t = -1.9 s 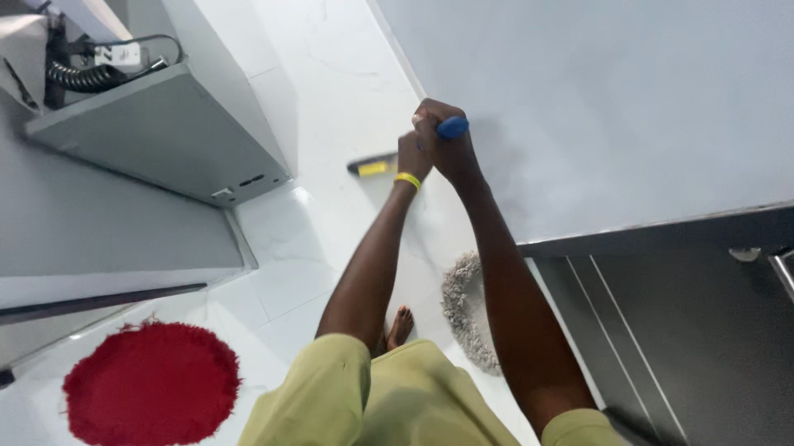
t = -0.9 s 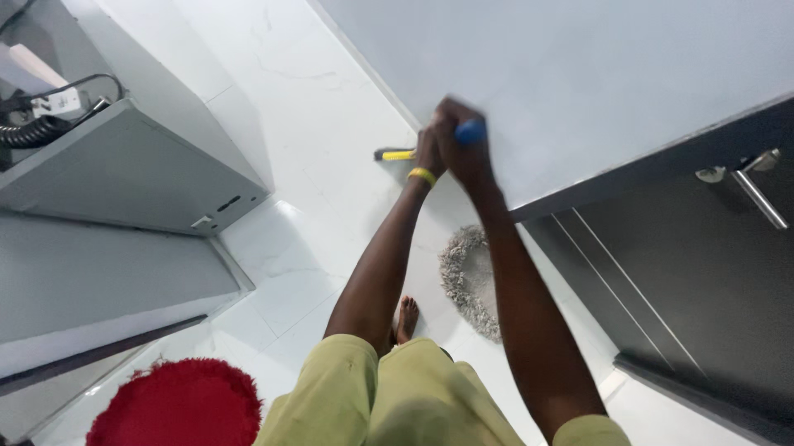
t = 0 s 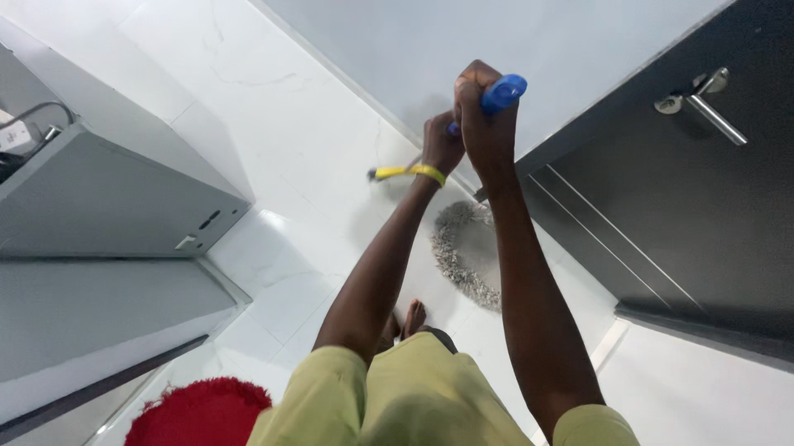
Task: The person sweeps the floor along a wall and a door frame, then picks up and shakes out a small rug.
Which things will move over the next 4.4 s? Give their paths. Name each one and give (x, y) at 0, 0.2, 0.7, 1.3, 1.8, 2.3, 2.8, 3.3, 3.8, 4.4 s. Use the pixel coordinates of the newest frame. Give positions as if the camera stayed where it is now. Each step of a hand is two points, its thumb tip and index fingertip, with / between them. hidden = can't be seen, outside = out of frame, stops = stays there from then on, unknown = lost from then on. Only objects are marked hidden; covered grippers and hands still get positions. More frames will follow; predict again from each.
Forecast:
broom with yellow head and blue patterned handle: (397, 172) (401, 167) (419, 169) (410, 180) (415, 168) (415, 165) (398, 208) (391, 225) (392, 191) (414, 176)
left hand: (468, 125)/(463, 128) (470, 132)/(463, 137) (498, 145)/(490, 148) (491, 157)/(482, 158) (484, 149)/(473, 154) (481, 140)/(476, 137) (484, 152)/(477, 154) (495, 159)/(486, 164) (530, 128)/(528, 110) (561, 72)/(569, 52)
right hand: (462, 84)/(464, 106) (464, 94)/(468, 116) (502, 105)/(500, 128) (489, 114)/(486, 133) (480, 106)/(475, 131) (484, 110)/(480, 132) (486, 116)/(485, 138) (502, 118)/(504, 129) (538, 105)/(549, 90) (572, 67)/(599, 50)

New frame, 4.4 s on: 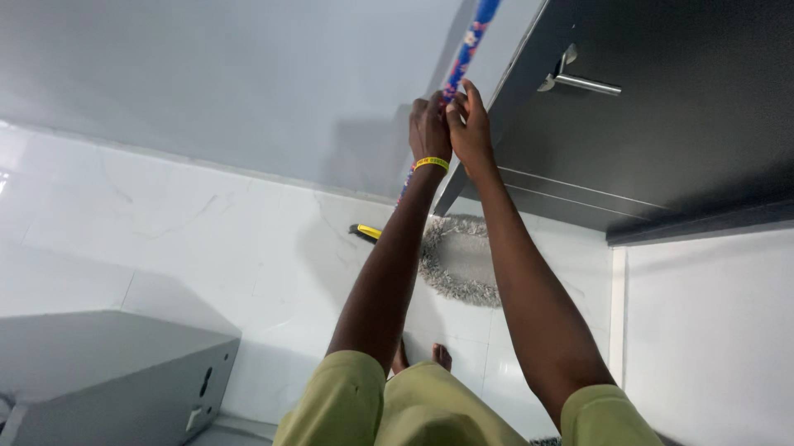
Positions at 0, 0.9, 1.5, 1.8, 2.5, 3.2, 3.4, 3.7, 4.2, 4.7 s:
broom with yellow head and blue patterned handle: (372, 233) (390, 233) stops
light grey oval shaggy rug: (469, 259) (469, 259) (469, 259) (469, 259) (469, 259) (471, 251) (470, 257) (468, 251) (481, 260) (509, 288)
left hand: (444, 108)/(441, 90) (471, 138)/(471, 134) (522, 233)/(517, 225) (511, 254)/(506, 248) (486, 263)/(475, 259) (461, 277)/(449, 284) (453, 283)/(449, 292) (450, 283)/(449, 290) (461, 268)/(462, 266) (472, 278)/(471, 275)
right hand: (450, 104)/(464, 78) (490, 144)/(495, 131) (551, 239)/(554, 225) (551, 260)/(554, 250) (506, 275)/(516, 266) (485, 285)/(488, 286) (486, 286)/(482, 287) (484, 285)/(480, 285) (500, 275)/(499, 272) (525, 296)/(525, 295)

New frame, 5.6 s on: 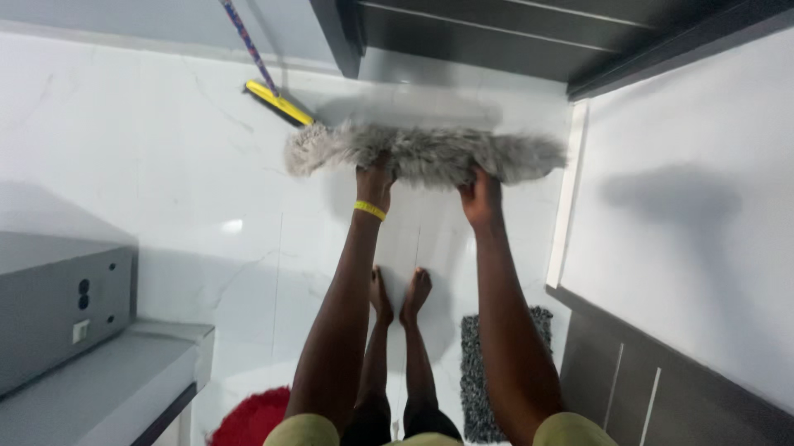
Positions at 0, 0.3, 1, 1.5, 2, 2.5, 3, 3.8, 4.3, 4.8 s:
light grey oval shaggy rug: (426, 152) (438, 149) (438, 179) (426, 156) (427, 154) (431, 124) (430, 147) (403, 170) (307, 164) (253, 161)
left hand: (397, 164)/(393, 149) (385, 160)/(382, 155) (390, 207)/(384, 183) (383, 176)/(385, 150) (381, 173)/(379, 153) (366, 141)/(369, 135) (367, 157)/(368, 149) (355, 178)/(357, 171) (277, 174)/(279, 166) (239, 181)/(238, 176)
right hand: (479, 160)/(476, 161) (477, 161)/(471, 157) (468, 180)/(463, 180) (475, 165)/(472, 162) (466, 165)/(463, 168) (475, 149)/(472, 141) (464, 161)/(466, 160) (451, 168)/(450, 163) (378, 153)/(378, 149) (313, 153)/(313, 150)

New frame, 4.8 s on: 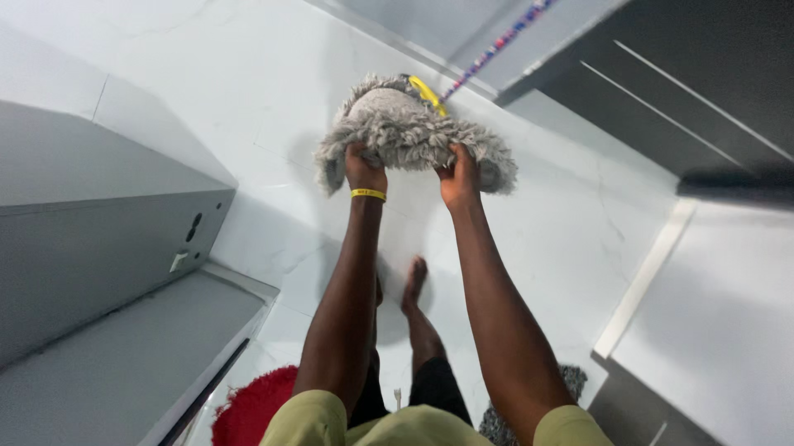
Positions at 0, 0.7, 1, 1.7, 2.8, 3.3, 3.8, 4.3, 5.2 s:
broom with yellow head and blue patterned handle: (429, 97) (429, 97) (429, 97) (429, 97) (406, 5) (327, 30) (252, 164) (268, 225) (225, 192)
light grey oval shaggy rug: (409, 134) (309, 41) (285, 37) (268, 43) stops
left hand: (361, 143)/(361, 137) (280, 88)/(282, 88) (270, 92)/(278, 90) (295, 32)/(299, 23) outside outside (314, 60)/(333, 69) (328, 105)/(327, 112) (292, 108)/(318, 105)
right hand: (455, 146)/(453, 143) (361, 72)/(362, 74) (331, 78)/(346, 73) (377, 15)/(388, 7) outside unknown

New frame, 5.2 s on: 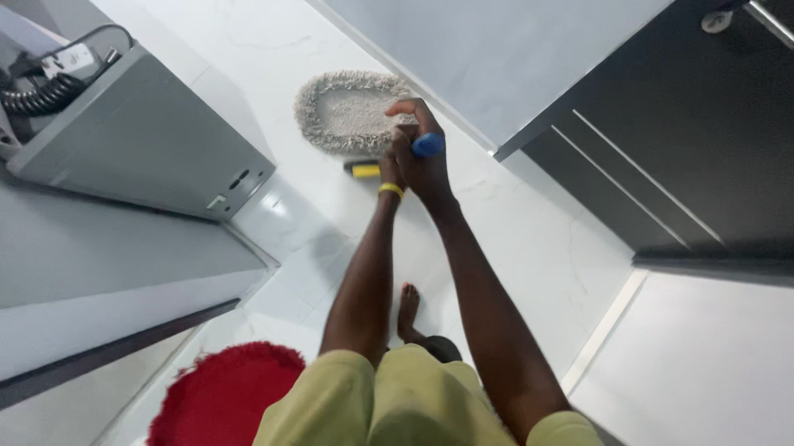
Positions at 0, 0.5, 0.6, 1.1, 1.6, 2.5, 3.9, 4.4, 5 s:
broom with yellow head and blue patterned handle: (368, 170) (389, 140) (386, 162) (417, 168) (479, 163) (523, 161) (564, 216) (600, 225) (647, 228)
left hand: (405, 140)/(415, 143) (429, 133)/(431, 133) (434, 157)/(428, 152) (461, 154)/(455, 158) (504, 155)/(504, 157) (568, 153)/(561, 154) (621, 211)/(618, 205) (642, 227)/(637, 222) (678, 231)/(670, 230)
right hand: (399, 129)/(394, 110) (424, 130)/(422, 125) (422, 147)/(415, 142) (473, 141)/(461, 137) (557, 154)/(556, 146) (646, 143)/(645, 131) (733, 188)/(718, 188) (767, 213)/(763, 207) outside

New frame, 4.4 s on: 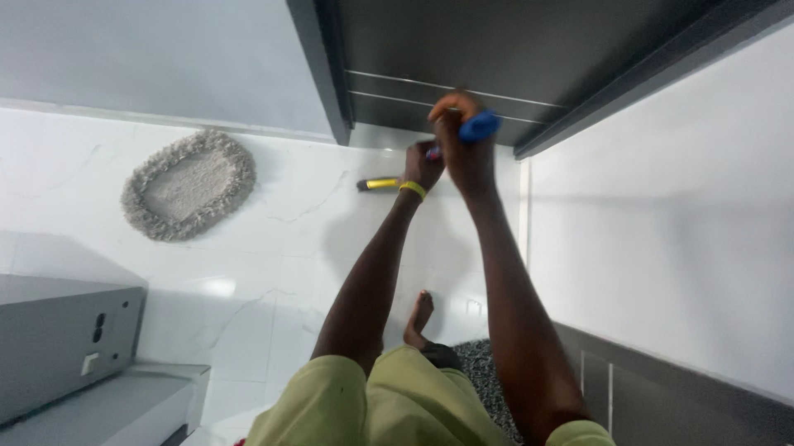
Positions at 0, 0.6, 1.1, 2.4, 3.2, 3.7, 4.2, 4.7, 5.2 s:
broom with yellow head and blue patterned handle: (386, 183) (429, 160) (461, 169) (522, 151) (534, 193) (514, 213) (490, 221) (456, 218) (447, 206)
left hand: (444, 152)/(441, 148) (477, 135)/(474, 137) (518, 142)/(511, 140) (556, 174)/(551, 174) (594, 187)/(584, 186) (584, 180)/(573, 180) (542, 180)/(528, 184) (505, 177)/(498, 181) (496, 186)/(488, 186)
right hand: (445, 116)/(438, 113) (516, 111)/(509, 113) (566, 112)/(561, 116) (595, 159)/(590, 159) (686, 157)/(679, 160) (663, 139)/(660, 138) (592, 137)/(587, 143) (543, 134)/(537, 141) (510, 168)/(505, 173)

